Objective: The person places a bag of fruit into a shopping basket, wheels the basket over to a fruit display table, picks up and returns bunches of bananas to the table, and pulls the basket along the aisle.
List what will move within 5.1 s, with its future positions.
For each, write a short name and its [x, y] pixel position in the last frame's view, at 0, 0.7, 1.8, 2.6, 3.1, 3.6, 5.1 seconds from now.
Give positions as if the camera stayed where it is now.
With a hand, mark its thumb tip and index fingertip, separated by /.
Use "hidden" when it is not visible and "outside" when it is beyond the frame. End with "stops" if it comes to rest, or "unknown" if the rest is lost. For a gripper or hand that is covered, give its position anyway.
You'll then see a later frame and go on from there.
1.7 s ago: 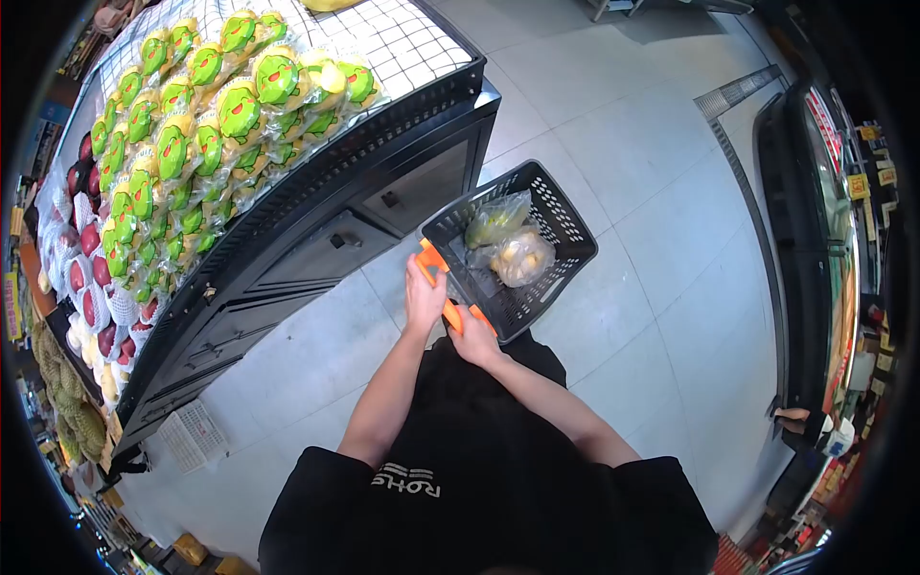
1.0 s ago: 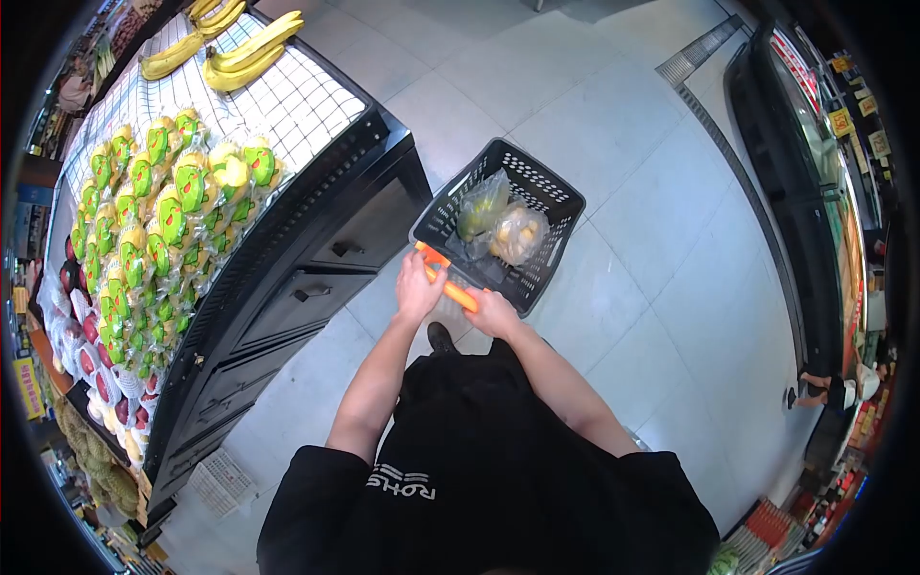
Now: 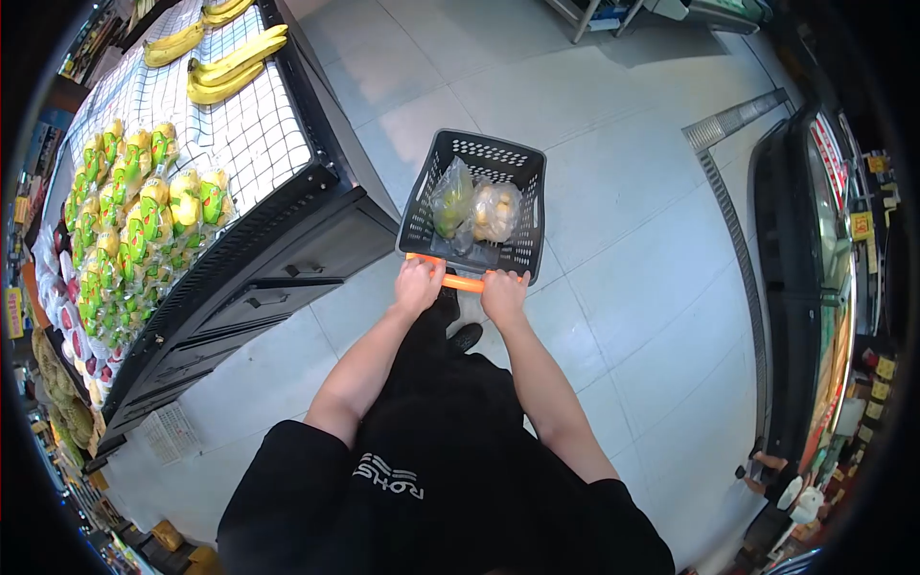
black shopping basket with orange handle: [474, 208] [454, 134] [446, 47] [414, 21] [383, 10] [370, 2] outside
left hand: [442, 264]/[433, 268] [478, 207]/[461, 219] [462, 104]/[458, 114] [431, 65]/[427, 73] [411, 39]/[409, 48] [398, 28]/[397, 36] [369, 2]/[364, 12]
right hand: [492, 285]/[488, 283] [521, 212]/[513, 206] [498, 111]/[490, 111] [464, 66]/[458, 70] [442, 43]/[438, 47] [428, 28]/[424, 32] [388, 8]/[384, 9]

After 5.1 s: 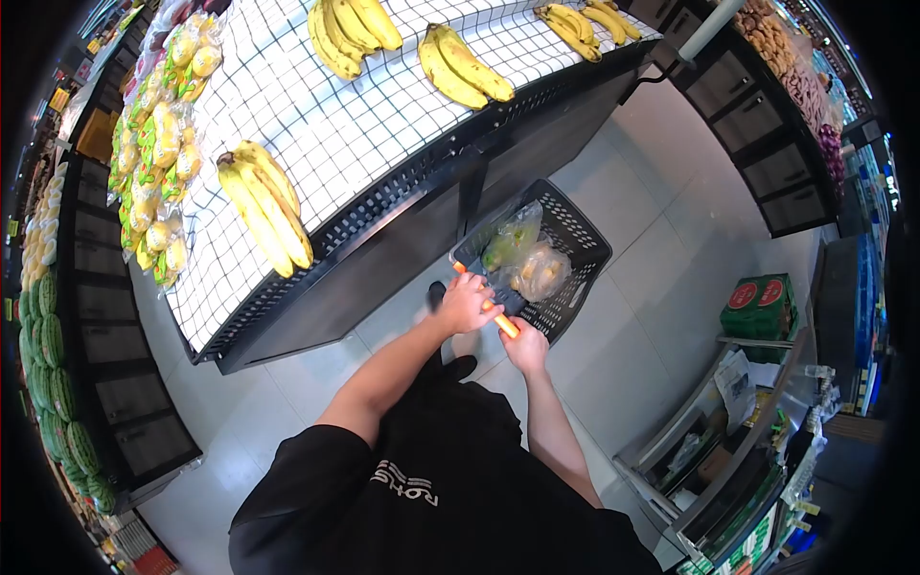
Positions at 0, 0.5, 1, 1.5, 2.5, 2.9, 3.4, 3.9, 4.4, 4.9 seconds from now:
black shopping basket with orange handle: [533, 263] [542, 219] [542, 210] [550, 201] [583, 184] [573, 183] [553, 184] [570, 139] stops
left hand: [499, 308]/[489, 298] [518, 279]/[518, 261] [519, 258]/[521, 246] [528, 247]/[530, 239] [552, 211]/[552, 197] [477, 233]/[472, 232] [422, 146]/[426, 144] [402, 140]/[408, 138] [385, 139]/[391, 134] [364, 163]/[361, 161]
right hand: [502, 332]/[510, 320] [502, 279]/[511, 268] [513, 260]/[516, 260] [521, 251]/[523, 250] [547, 216]/[549, 218] [540, 219]/[546, 224] [542, 221]/[548, 222] [440, 124]/[438, 122] [390, 129]/[381, 127] [381, 140]/[375, 137]

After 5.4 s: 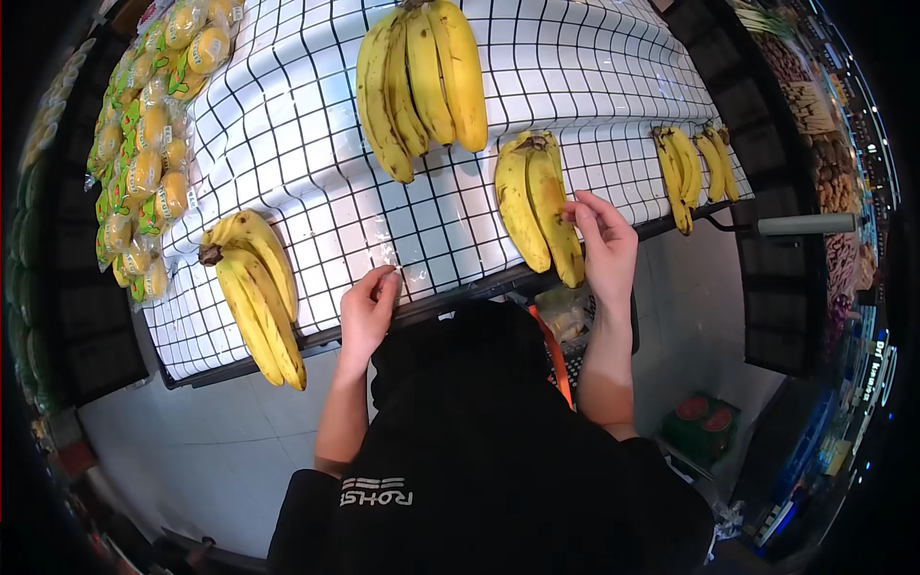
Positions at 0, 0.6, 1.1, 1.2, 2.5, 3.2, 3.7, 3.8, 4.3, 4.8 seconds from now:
wide bunch of yellow bananas: [418, 83] [416, 78] [414, 87] [408, 83] [416, 196] [445, 246] [518, 221] [562, 211] [618, 188] [607, 187]
left hand: [394, 277]/[390, 270] [366, 122]/[338, 103] [393, 81]/[376, 61] [380, 82]/[372, 64] [355, 233]/[337, 183] [375, 268]/[408, 243] [469, 240]/[478, 211] [530, 222]/[525, 188] [618, 174]/[610, 169] [613, 175]/[603, 167]
right hand: [576, 211]/[574, 193] [453, 88]/[495, 60] [443, 70]/[461, 60] [439, 66]/[451, 48] [501, 205]/[484, 125] [516, 196]/[470, 173] [613, 192]/[574, 153] [644, 192]/[613, 157] [666, 185]/[648, 170] [649, 177]/[631, 166]

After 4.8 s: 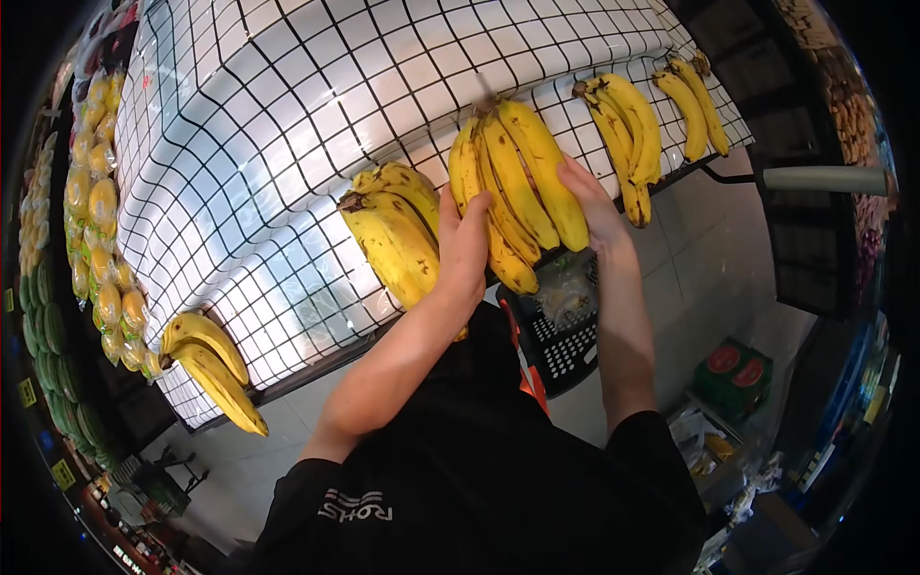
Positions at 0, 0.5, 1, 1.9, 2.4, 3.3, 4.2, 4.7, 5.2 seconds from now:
long greenish-yellow banana bunch: [213, 369] [213, 369] [213, 369] [213, 369] [213, 369] [217, 370] [197, 376] [193, 331] [194, 238]
brown-speckled yellow banana bunch: [397, 234] [397, 234] [384, 260] [396, 250] stops
left hand: [484, 191]/[479, 176] [482, 247]/[462, 202] [360, 272]/[349, 246] [348, 283]/[347, 244] [176, 397]/[168, 382] [193, 379]/[195, 359] [179, 398]/[162, 360] [175, 346]/[165, 309] [169, 253]/[161, 219]
right hand: [562, 165]/[542, 151] [547, 172]/[543, 155] [392, 258]/[414, 205] [392, 248]/[432, 194] [269, 351]/[268, 325] [201, 372]/[204, 322] [186, 371]/[182, 327] [181, 330]/[178, 279] [190, 224]/[196, 176]

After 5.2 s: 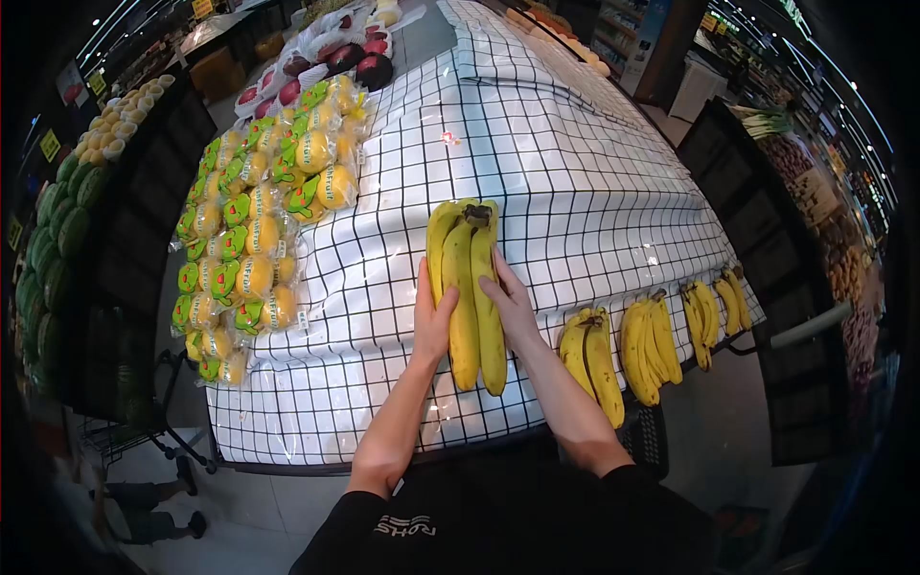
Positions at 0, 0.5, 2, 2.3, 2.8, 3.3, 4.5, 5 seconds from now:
brown-speckled yellow banana bunch: [591, 362] [591, 362] [591, 362] [591, 362] [583, 363] [591, 362] [584, 407] [410, 438]
left hand: [452, 286]/[431, 255] [451, 287]/[430, 254] [404, 279]/[406, 260] [414, 418]/[414, 395] [564, 375]/[547, 352] [575, 374]/[552, 346] [585, 471]/[540, 404] [361, 440]/[379, 414]
right hand: [482, 278]/[491, 247] [476, 282]/[489, 246] [594, 343]/[592, 326] [616, 370]/[623, 357] [593, 366]/[613, 340] [596, 364]/[609, 337] [594, 421]/[566, 386] [420, 438]/[425, 401]

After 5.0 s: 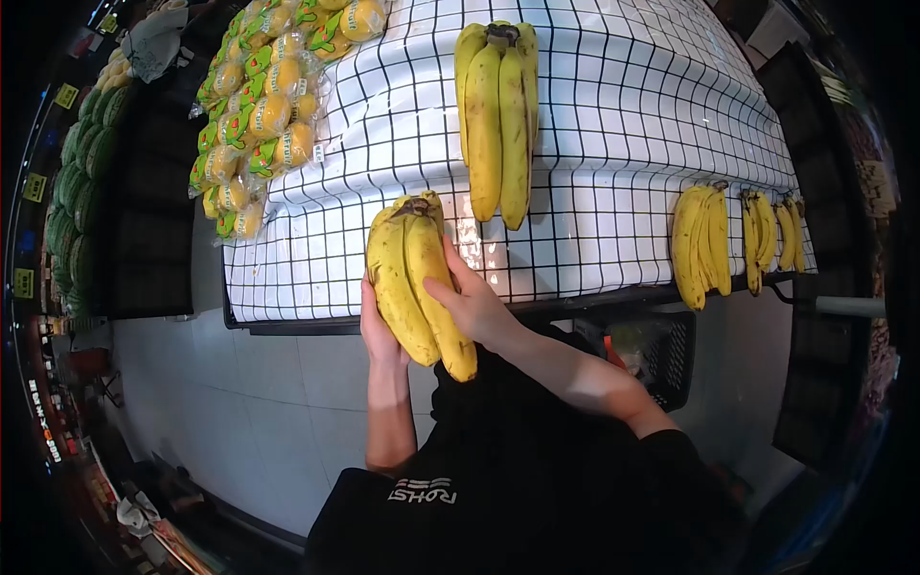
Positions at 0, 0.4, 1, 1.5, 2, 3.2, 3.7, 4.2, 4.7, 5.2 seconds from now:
wide bunch of yellow bananas: [700, 241] [700, 241] [700, 241] [700, 241] [700, 241] [698, 239] [708, 234] [706, 237] [687, 234] [609, 236]
brown-speckled yellow banana bunch: [418, 283] [386, 260] [373, 256] [365, 254] [370, 256] stops
left hand: [362, 281]/[388, 255] [343, 251]/[375, 238] [335, 243]/[358, 235] [337, 241]/[352, 233] [335, 248]/[343, 235] [680, 256]/[660, 231] [693, 242]/[680, 230] [687, 250]/[682, 231] [670, 242]/[660, 222] [606, 238]/[585, 212]
right hand: [427, 281]/[443, 243] [390, 260]/[424, 215] [374, 264]/[417, 214] [373, 267]/[410, 209] [398, 290]/[417, 237] [721, 237]/[726, 235] [732, 238]/[726, 215] [734, 252]/[744, 225] [721, 241]/[722, 214] [642, 235]/[634, 211]

